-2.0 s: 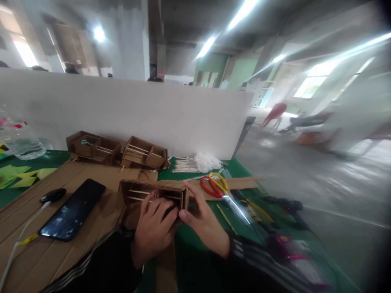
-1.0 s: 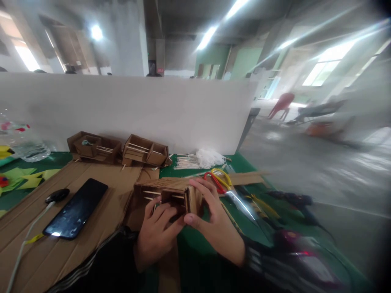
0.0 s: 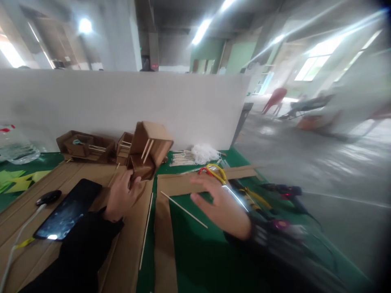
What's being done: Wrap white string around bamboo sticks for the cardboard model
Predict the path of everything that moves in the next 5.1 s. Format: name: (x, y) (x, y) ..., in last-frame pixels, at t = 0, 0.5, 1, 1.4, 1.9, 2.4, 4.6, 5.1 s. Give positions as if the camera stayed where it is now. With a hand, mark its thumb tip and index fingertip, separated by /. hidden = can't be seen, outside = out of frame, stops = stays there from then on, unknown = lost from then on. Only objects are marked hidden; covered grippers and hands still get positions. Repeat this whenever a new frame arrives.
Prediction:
rectangular cardboard model with bamboo sticks: (148, 150) (147, 166) (137, 167) (140, 167) (138, 166) (137, 161) (160, 186) (160, 186)
red and yellow scissors: (222, 182) (222, 182) (222, 182) (222, 182) (221, 178) (221, 175) (235, 200) outside
L-shaped cardboard strip: (177, 184) (177, 184) (177, 184) (177, 184) (177, 184) (177, 184) hidden (110, 198)
left hand: (139, 178)/(139, 175) (138, 187)/(137, 181) (135, 186)/(130, 173) (144, 187)/(133, 170) (140, 184)/(134, 174) (132, 181)/(125, 174) unknown
right hand: (194, 195)/(190, 183) (194, 210)/(188, 209) (206, 213)/(203, 210) (207, 202)/(206, 200) (198, 176)/(199, 170) (192, 175)/(194, 170) (228, 120)/(248, 152) (250, 196)/(241, 203)

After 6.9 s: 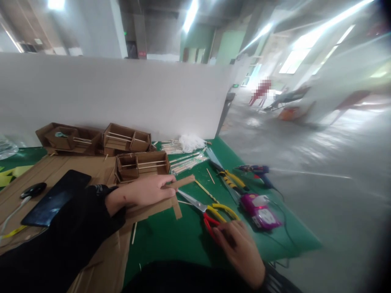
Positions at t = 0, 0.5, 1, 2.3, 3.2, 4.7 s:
red and yellow scissors: (206, 211) (210, 209) (232, 221) (206, 234) (207, 236) (203, 232)
L-shaped cardboard strip: (142, 211) (137, 217) (138, 222) (163, 252) (163, 249) (159, 245)
left hand: (177, 189)/(176, 190) (181, 184)/(178, 191) (179, 183)/(184, 196) (190, 205)/(189, 207) (190, 198)/(193, 206) (187, 195)/(190, 200)
right hand: (217, 231)/(217, 231) (224, 225)/(219, 215) (221, 250)/(219, 220) (201, 268)/(204, 242) (204, 253)/(201, 243) (193, 241)/(204, 247)

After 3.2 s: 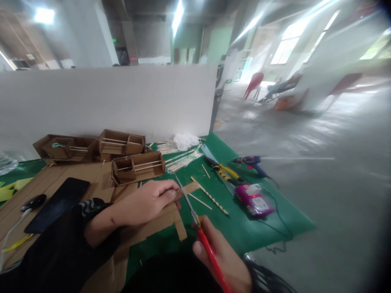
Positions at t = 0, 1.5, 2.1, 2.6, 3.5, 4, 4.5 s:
red and yellow scissors: (198, 225) (197, 223) (220, 205) (229, 202) (201, 206) (200, 211) (205, 212)
L-shaped cardboard strip: (141, 230) (139, 228) (144, 195) (126, 199) stops
small cardboard piece: hidden (185, 170) (185, 170) (194, 168) (178, 175) (176, 173) (181, 174)
left hand: (178, 191)/(182, 199) (176, 189)/(181, 194) (161, 174)/(164, 175) (195, 172)/(193, 167) (185, 176)/(182, 177) (184, 177)/(179, 179) (186, 179)/(181, 181)
right hand: (194, 240)/(195, 234) (187, 232)/(198, 238) (211, 206)/(220, 216) (219, 204)/(217, 209) (191, 224)/(194, 204) (196, 228)/(192, 208) (198, 228)/(202, 218)

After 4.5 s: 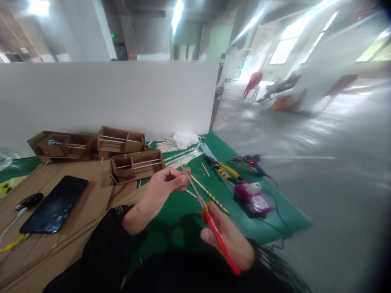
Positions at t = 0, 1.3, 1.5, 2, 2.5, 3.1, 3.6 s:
red and yellow scissors: (206, 211) (205, 210) (205, 211) (206, 213) (207, 213) (202, 184) (199, 172)
L-shaped cardboard strip: (125, 198) (125, 198) (125, 198) (125, 198) (125, 198) (125, 198) (130, 229)
small cardboard piece: (186, 173) (190, 177) (190, 177) (191, 179) (190, 182) hidden hidden
left hand: (187, 177)/(182, 180) (189, 179)/(185, 183) (190, 181)/(186, 185) (190, 182)/(186, 186) (191, 183)/(186, 186) (172, 189)/(175, 193) (155, 200)/(147, 204)
right hand: (200, 228)/(203, 217) (197, 217)/(204, 223) (197, 216)/(202, 222) (197, 214)/(203, 224) (196, 215)/(208, 227) (200, 190)/(210, 189) (198, 173)/(203, 169)

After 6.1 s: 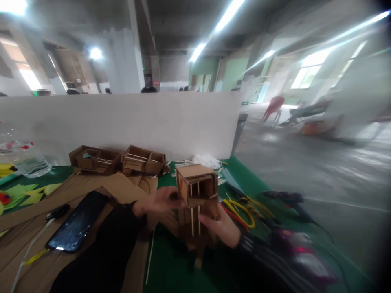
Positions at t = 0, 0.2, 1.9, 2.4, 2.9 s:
rectangular cardboard model with bamboo sticks: (197, 203) (203, 198) (208, 193) (206, 193) (203, 194)
pointed cardboard model with bamboo sticks: (144, 160) (144, 160) (137, 146) hidden hidden
left hand: (185, 204)/(185, 201) (143, 165)/(142, 166) (131, 162)/(131, 160) unknown
right hand: (199, 214)/(199, 202) (203, 205)/(204, 194) (207, 200)/(209, 190) (204, 203)/(207, 190) (201, 205)/(207, 190)

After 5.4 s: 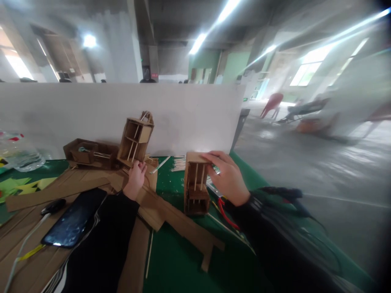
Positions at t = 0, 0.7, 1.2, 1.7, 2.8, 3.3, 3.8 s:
rectangular cardboard model with bamboo sticks: (197, 184) (198, 178) (201, 194) (199, 189) (190, 186) stops
pointed cardboard model with bamboo sticks: hidden (130, 138) (156, 160) (150, 153) stops
right hand: (209, 163)/(201, 154) (216, 154)/(214, 147) (222, 166)/(219, 161) (226, 166)/(222, 159) (206, 176)/(199, 167) (221, 183)/(219, 164) (306, 208)/(317, 207)

